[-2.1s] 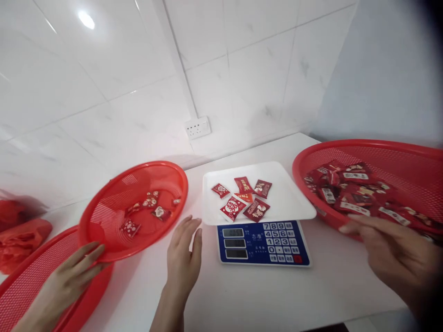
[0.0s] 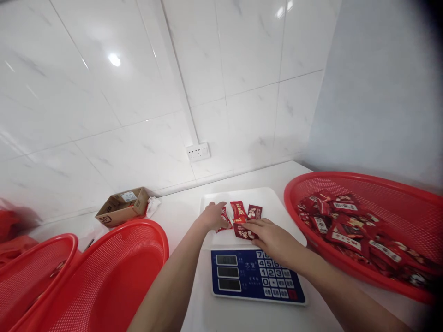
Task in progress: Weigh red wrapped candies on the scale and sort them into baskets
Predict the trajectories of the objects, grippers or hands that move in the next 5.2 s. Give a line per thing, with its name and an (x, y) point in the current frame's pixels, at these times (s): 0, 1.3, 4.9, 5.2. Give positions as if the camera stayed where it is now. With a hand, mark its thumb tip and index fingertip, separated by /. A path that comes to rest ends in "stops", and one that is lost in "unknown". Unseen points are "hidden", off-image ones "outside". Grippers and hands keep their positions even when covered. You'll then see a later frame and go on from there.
red plastic basket: (107, 281) (137, 252) (162, 210) (162, 210)
red candy with white pattern: (225, 219) (140, 231) stops
small red and white candy: (216, 208) (172, 220) stops
left hand: (231, 228)/(225, 203) (167, 269)/(175, 250) unknown
right hand: (255, 239)/(241, 225) (216, 225)/(213, 203) (359, 195)/(355, 193) (298, 202)/(291, 189)

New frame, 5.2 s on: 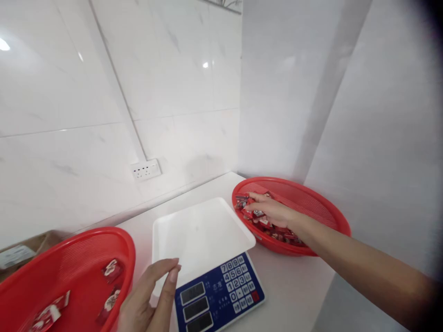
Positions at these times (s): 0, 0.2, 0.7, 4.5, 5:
red candy with dark label: hidden (203, 231) (184, 250) stops
small red candy: hidden (221, 228) (208, 248) stops
red candy with white label: hidden (223, 217) (211, 219) (201, 235) (201, 235)
bunch of orange-red candies: hidden hidden hidden (285, 202) (222, 226)
left hand: (173, 272)/(173, 264) (163, 275)/(166, 267) (145, 282)/(149, 270) (175, 276)/(174, 263) (208, 270)/(201, 251)
right hand: (244, 207)/(238, 196) (216, 228)/(206, 209) (202, 221)/(200, 211) (281, 204)/(276, 193) (212, 225)/(211, 216)

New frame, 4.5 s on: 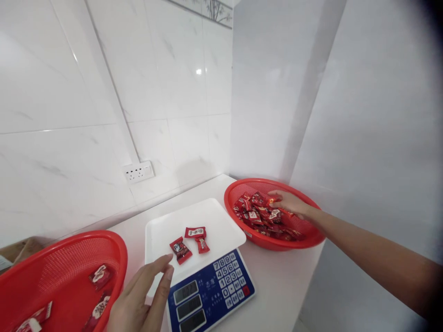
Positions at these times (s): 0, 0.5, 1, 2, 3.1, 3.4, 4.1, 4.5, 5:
red candy with dark label: (181, 250) (181, 250) (181, 250) (181, 250) (181, 250) (181, 250) (181, 250) (179, 244) (178, 231)
red candy with white heart: hidden (212, 245) (181, 255) hidden (191, 260) stops
bunch of orange-red candies: (273, 201) (215, 223) (219, 228) (213, 269) (237, 276) (235, 272) (189, 266) (104, 283) (106, 278)
left hand: (170, 271)/(169, 260) (202, 264)/(195, 248) (177, 263)/(180, 259) (204, 266)/(200, 243) (137, 256)/(143, 248) (183, 275)/(190, 272) (188, 271)/(191, 289) (100, 278)/(120, 279) (102, 278)/(123, 277)
right hand: (269, 203)/(265, 194) (205, 223)/(205, 214) (209, 218)/(212, 212) (203, 259)/(196, 245) (217, 243)/(214, 237) (222, 239)/(220, 233) (223, 235)/(214, 231) (191, 246)/(179, 251) (214, 233)/(198, 238)

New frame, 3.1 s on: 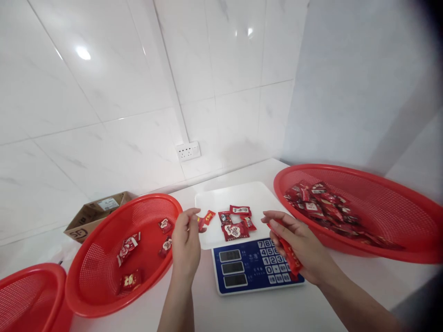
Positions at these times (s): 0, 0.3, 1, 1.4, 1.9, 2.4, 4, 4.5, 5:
red candy with dark label: (225, 218) (225, 218) (225, 218) (224, 215) (223, 204) stops
bunch of orange-red candies: (289, 255) (288, 251) (241, 232) (180, 224) (180, 221) (174, 226) hidden (184, 223) (186, 223)
left hand: (195, 214)/(198, 210) (234, 238)/(240, 238) (241, 235)/(242, 250) (178, 219)/(188, 225) (179, 220)/(189, 224) (170, 222)/(183, 219) unknown
right hand: (268, 221)/(264, 216) (276, 218)/(272, 212) (276, 214)/(265, 209) (236, 219)/(224, 221) (260, 213)/(243, 214) (266, 205)/(251, 196) (341, 218)/(338, 218) (340, 198)/(347, 207) (334, 205)/(318, 190)

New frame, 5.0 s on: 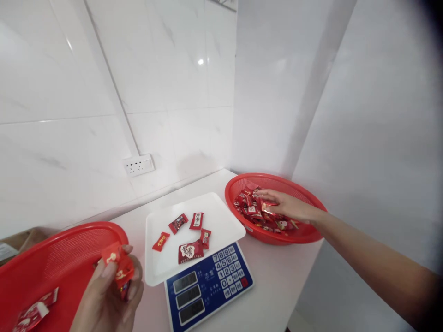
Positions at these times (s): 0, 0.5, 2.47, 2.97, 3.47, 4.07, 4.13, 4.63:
bunch of orange-red candies: (118, 265) (113, 271) hidden hidden (116, 274) (105, 277) (104, 276) (128, 275)
red candy with gold lettering: (269, 207) (184, 238) stops
large red candy with black lettering: hidden hidden hidden (272, 218) (261, 214) (251, 257) (252, 272) outside
left hand: (120, 261)/(117, 255) (108, 263)/(119, 255) unknown
right hand: (265, 209)/(254, 197) (201, 218)/(194, 204) (270, 200)/(266, 205) (271, 221)/(263, 211) (263, 208)/(255, 198) (253, 246)/(242, 237) (252, 259)/(239, 251) outside

